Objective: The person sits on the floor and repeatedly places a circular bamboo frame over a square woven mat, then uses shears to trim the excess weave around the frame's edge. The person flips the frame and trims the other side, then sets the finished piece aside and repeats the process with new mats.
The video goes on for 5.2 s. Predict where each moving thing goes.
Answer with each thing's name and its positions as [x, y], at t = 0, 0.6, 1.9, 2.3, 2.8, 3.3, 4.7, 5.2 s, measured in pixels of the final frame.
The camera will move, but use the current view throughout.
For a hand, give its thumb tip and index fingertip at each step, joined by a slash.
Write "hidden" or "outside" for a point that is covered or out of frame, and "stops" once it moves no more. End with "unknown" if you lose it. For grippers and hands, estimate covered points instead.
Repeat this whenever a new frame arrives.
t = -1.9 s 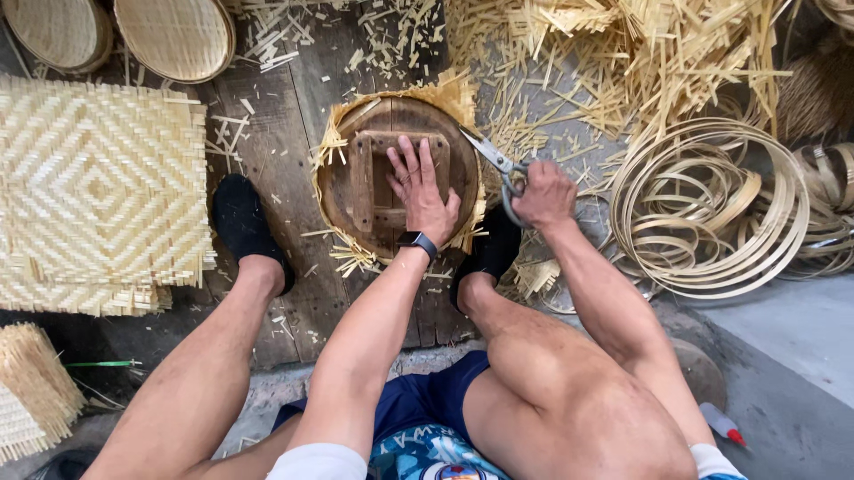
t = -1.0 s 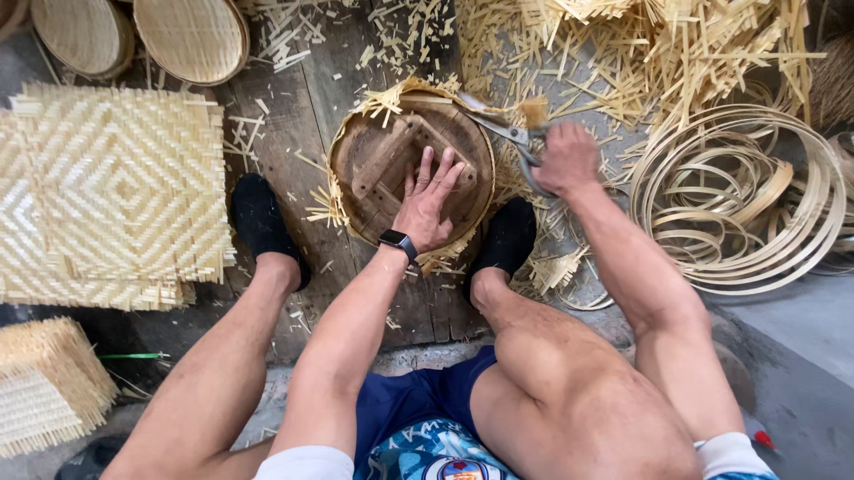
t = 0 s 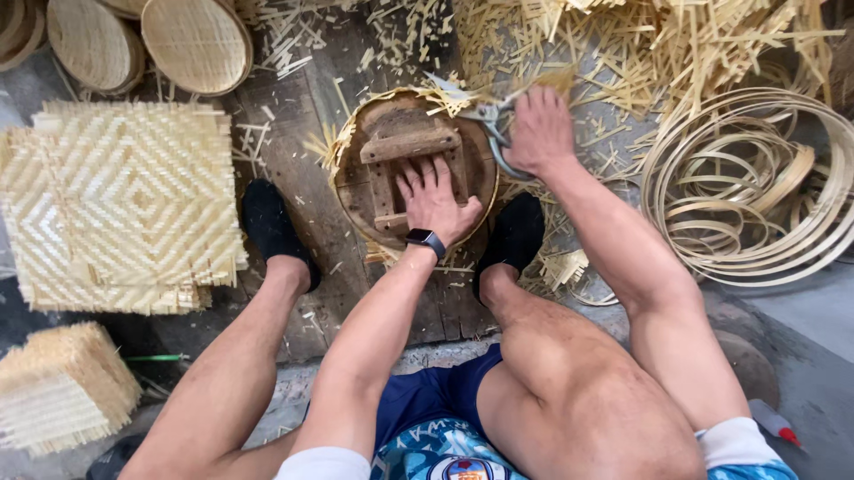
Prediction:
large metal shears: [488, 116] [503, 114] [481, 115] [481, 115] [483, 122] [470, 118] [481, 133] [468, 117]
round wooden mold with square handle: [415, 169] [416, 174] [413, 177] [411, 179] [406, 179] [397, 174] [406, 181] [406, 180]
round woven bamboo tray: [415, 171] [416, 175] [412, 177] [411, 180] [406, 179] [397, 175] [405, 181] [406, 181]
left hand: [477, 199]/[436, 154] [449, 232]/[445, 172] [462, 206]/[420, 144] [450, 225]/[433, 154] [419, 238]/[444, 174] [449, 194]/[406, 157] [414, 243]/[431, 189] [407, 245]/[431, 190]
right hand: [512, 128]/[535, 113] [528, 127]/[541, 118] [510, 131]/[526, 114] [497, 128]/[520, 109] [506, 140]/[526, 116] [503, 134]/[516, 113] [495, 153]/[520, 129] [490, 139]/[512, 116]

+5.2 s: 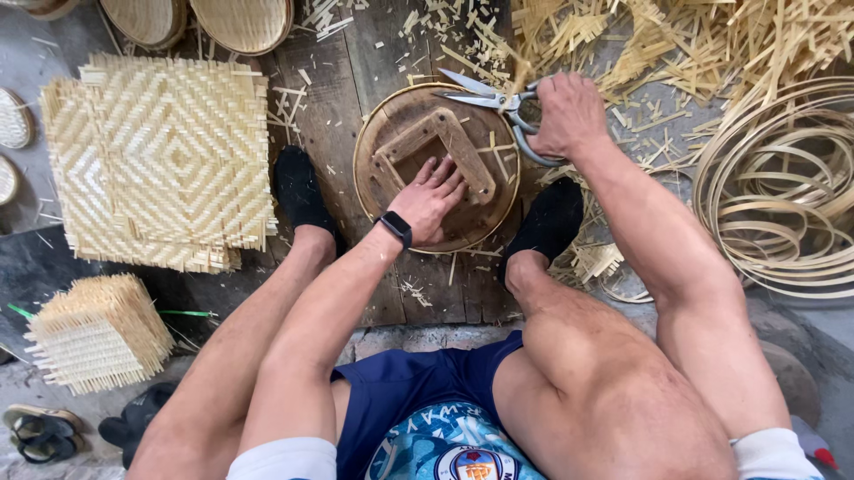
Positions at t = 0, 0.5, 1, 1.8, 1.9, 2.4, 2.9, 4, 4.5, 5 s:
large metal shears: [508, 105] [644, 86] [655, 99] stops
round wooden mold with square handle: [436, 167] [437, 179] [437, 179] [437, 179] [437, 179] [423, 174] [444, 147] [446, 149] [489, 137] [534, 190]
round woven bamboo tray: [436, 168] [432, 173] [435, 183] [427, 187] [430, 190] [421, 182] [445, 154] [445, 164] [454, 143] [366, 70]
left hand: [432, 235]/[462, 180] [447, 160]/[447, 160] [480, 109]/[471, 99] [481, 119]/[468, 105] [476, 114]/[463, 99] [374, 109]/[365, 103] [389, 194]/[387, 192] [441, 227]/[436, 217] [431, 222]/[405, 168] [249, 0]/[286, 4]
right hand: [529, 130]/[555, 106] [622, 121]/[655, 108] [512, 167]/[514, 170] [504, 166]/[510, 170] [503, 169]/[509, 173] [494, 179]/[500, 170] [527, 156]/[534, 150] [521, 157]/[538, 138] [478, 157]/[477, 128] [591, 194]/[562, 167]

